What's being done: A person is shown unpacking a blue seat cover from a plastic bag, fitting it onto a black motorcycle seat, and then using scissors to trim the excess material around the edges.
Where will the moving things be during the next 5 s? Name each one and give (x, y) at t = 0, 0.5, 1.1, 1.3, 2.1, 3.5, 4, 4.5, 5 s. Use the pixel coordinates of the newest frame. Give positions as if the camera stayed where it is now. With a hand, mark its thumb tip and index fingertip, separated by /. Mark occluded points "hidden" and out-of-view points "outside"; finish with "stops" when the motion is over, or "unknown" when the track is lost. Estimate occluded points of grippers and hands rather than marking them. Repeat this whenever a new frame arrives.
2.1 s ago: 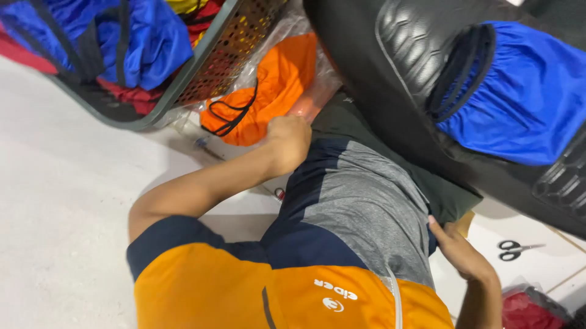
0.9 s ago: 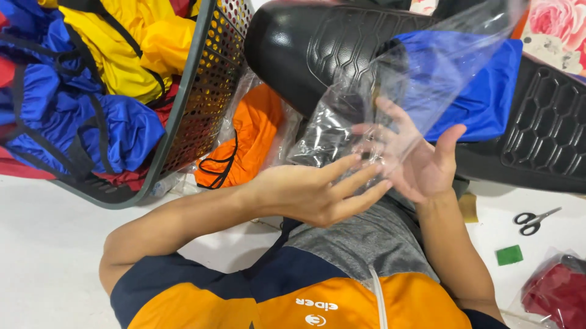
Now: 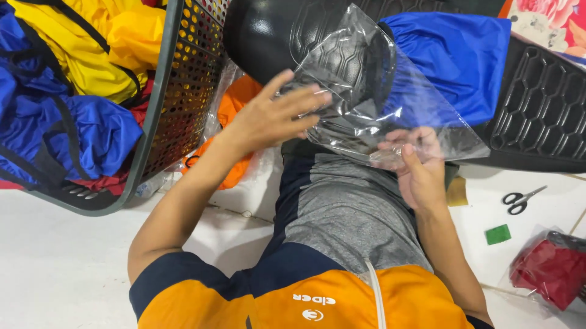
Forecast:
blue fabric seat cover: (440, 69) (440, 69) (440, 69) (440, 69) (440, 69) (440, 69) (440, 69) (428, 82) (492, 94)
clear plastic bag: (380, 99) (375, 106) (375, 93) (366, 93) (357, 87) (337, 76) (322, 62) (314, 57) (321, 61)
left hand: (315, 134)/(319, 116) (319, 74)/(312, 61) (329, 24)/(323, 37) (314, 6)/(304, 33) (256, 25)/(252, 20) (246, 30)/(251, 35) (228, 5)/outside (234, 12)/outside (252, 23)/(230, 10)
right hand: (408, 143)/(412, 137) (410, 146)/(416, 151) (409, 154)/(412, 158) (403, 152)/(404, 154) (395, 142)/(394, 144) (371, 153)/(367, 148) (442, 58)/(445, 2) (404, 79)/(397, 49) (498, 98)/(502, 62)

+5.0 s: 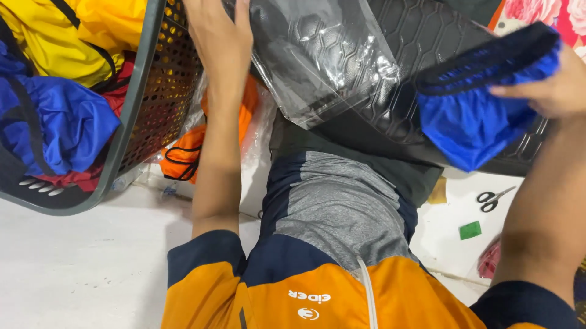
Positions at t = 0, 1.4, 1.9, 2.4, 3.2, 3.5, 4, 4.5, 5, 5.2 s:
blue fabric seat cover: (483, 96) (480, 194) (448, 171) (462, 166) (367, 149) (362, 157) (354, 147) (359, 146) (364, 142) (371, 140)
clear plastic bag: (322, 50) (293, 38) (294, 40) (298, 47) (311, 38) (313, 43) (307, 37) stops
left hand: (249, 0)/outside (357, 92)/(357, 50) (352, 93)/(353, 58) (331, 108)/(346, 74) (332, 66)/(349, 50) (336, 69)/(351, 59) (343, 65)/(358, 61) (360, 73)/(357, 52) (322, 58)/(360, 39) (313, 77)/(364, 41)
right hand: (492, 100)/(498, 65) (476, 191)/(481, 152) (463, 169)/(468, 143) (481, 158)/(490, 132) (377, 139)/(375, 107) (361, 145)/(339, 99) (354, 127)/(347, 72) (360, 119)/(357, 63) (363, 118)/(351, 66) (371, 117)/(356, 67)

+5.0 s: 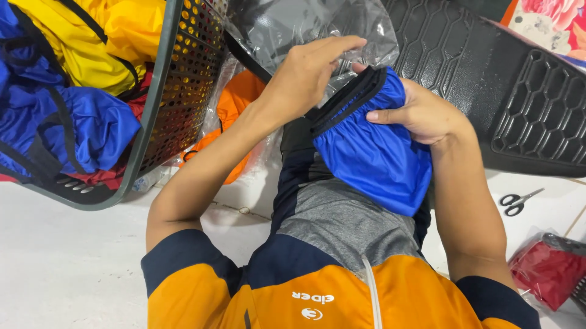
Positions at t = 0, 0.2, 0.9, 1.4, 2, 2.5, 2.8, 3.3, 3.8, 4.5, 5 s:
blue fabric seat cover: (371, 142) (377, 139) (363, 139) (368, 142) (367, 120) (339, 123) (332, 120) (340, 115) (343, 114) (337, 107) (344, 106)
clear plastic bag: (313, 37) (310, 39) (301, 35) (298, 31) (300, 31) (306, 25) (306, 25) (318, 25) (335, 26) (331, 22) (334, 19)
left hand: (326, 61)/(360, 42) (318, 80)/(364, 43) (318, 70)/(355, 22) (342, 56)/(349, 52) (302, 83)/(337, 52) (334, 62)/(332, 60) (337, 67)/(331, 71) (345, 56)/(335, 61) (356, 61)/(354, 49) (369, 41)/(376, 12) (368, 52)/(378, 24)
right hand: (367, 118)/(355, 68) (374, 117)/(360, 68) (355, 116)/(366, 56) (357, 118)/(359, 58) (371, 100)/(364, 73) (355, 96)/(357, 80) (347, 96)/(348, 83) (350, 98)/(357, 83) (348, 97)/(355, 79) (350, 86)/(360, 58) (355, 79)/(363, 50)

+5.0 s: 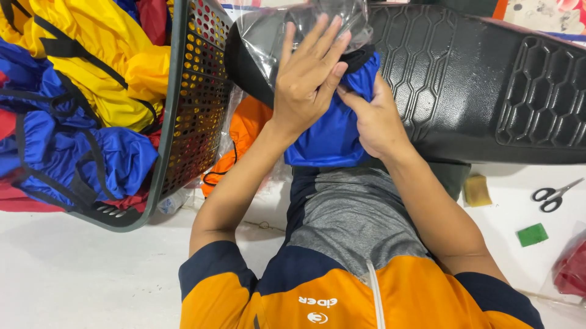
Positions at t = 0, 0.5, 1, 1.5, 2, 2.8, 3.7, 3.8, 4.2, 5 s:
blue fabric seat cover: (332, 114) (335, 119) (335, 119) (343, 111) (359, 98) (373, 100) (369, 63) (366, 56) (351, 50) (357, 55)
clear plastic bag: (307, 38) (313, 40) (313, 46) (314, 48) (319, 49) (334, 47) (350, 55) (349, 52) (354, 60) (362, 69)
left hand: (343, 63)/(347, 37) (349, 71)/(350, 45) (353, 86)/(360, 64) (351, 73)/(354, 47) (349, 77)/(349, 51) (366, 105)/(376, 85) (396, 127)/(406, 108) (398, 131)/(409, 112) (409, 144)/(422, 125) (352, 65)/(342, 28)
right hand: (339, 88)/(343, 60) (333, 99)/(335, 89) (338, 83)/(340, 81) (354, 118)/(355, 81) (390, 98)/(361, 82) (389, 98)/(363, 82) (414, 111)/(390, 96) (412, 110)/(389, 95) (408, 107)/(385, 93) (397, 63)/(365, 40)

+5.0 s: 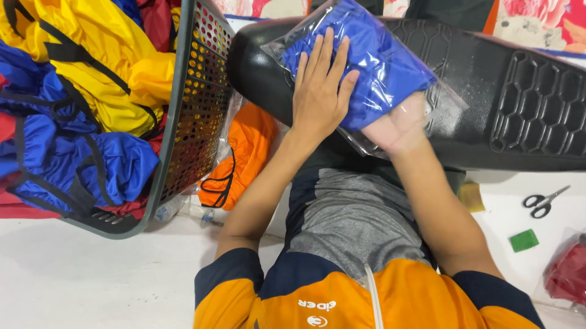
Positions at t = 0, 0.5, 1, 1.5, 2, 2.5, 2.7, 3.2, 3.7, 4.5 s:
blue fabric seat cover: (359, 64) (351, 71) (347, 71) (347, 71) (347, 71) (347, 71) (347, 71) (347, 71) (347, 71) (342, 81)
clear plastic bag: (364, 78) (350, 81) (349, 84) (349, 84) (349, 84) (349, 84) (349, 84) (349, 84) (349, 84) (360, 87)
left hand: (355, 74)/(346, 38) (364, 67)/(355, 34) (344, 53)/(330, 20) (342, 58)/(329, 27) (344, 57)/(331, 23) (350, 65)/(342, 29) (351, 67)/(342, 33) (346, 42)/(336, 9) (336, 47)/(328, 15) (300, 78)/(298, 41)
right hand: (398, 72)/(368, 50) (554, 122)/(510, 82) (345, 64)/(354, 29) (347, 67)/(353, 35) (358, 73)/(366, 39) (360, 84)/(375, 46) (357, 88)/(372, 55) (350, 88)/(369, 54) (355, 111)/(375, 73) (413, 199)/(402, 170)

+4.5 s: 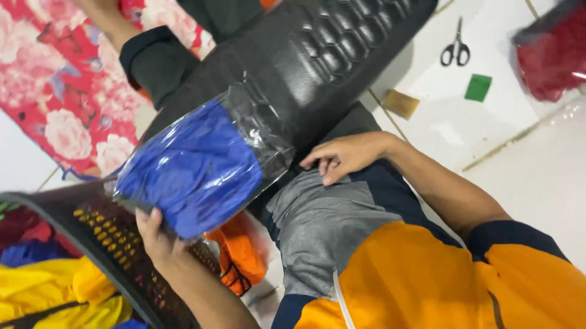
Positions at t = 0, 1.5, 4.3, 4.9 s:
blue fabric seat cover: (190, 169) (327, 69) hidden hidden
clear plastic bag: (203, 163) (316, 65) hidden hidden
orange fabric seat cover: (240, 251) (240, 251) (212, 256) (206, 259)
black motorcycle seat: (261, 87) (261, 87) (250, 108) (228, 132)
left hand: (158, 203)/(139, 178) (342, 104)/(327, 90) (212, 229)/(197, 223) (208, 273)/(202, 275)
right hand: (326, 185)/(306, 166) (435, 50)/(400, 65) (188, 67)/(181, 70) (172, 98)/(183, 104)

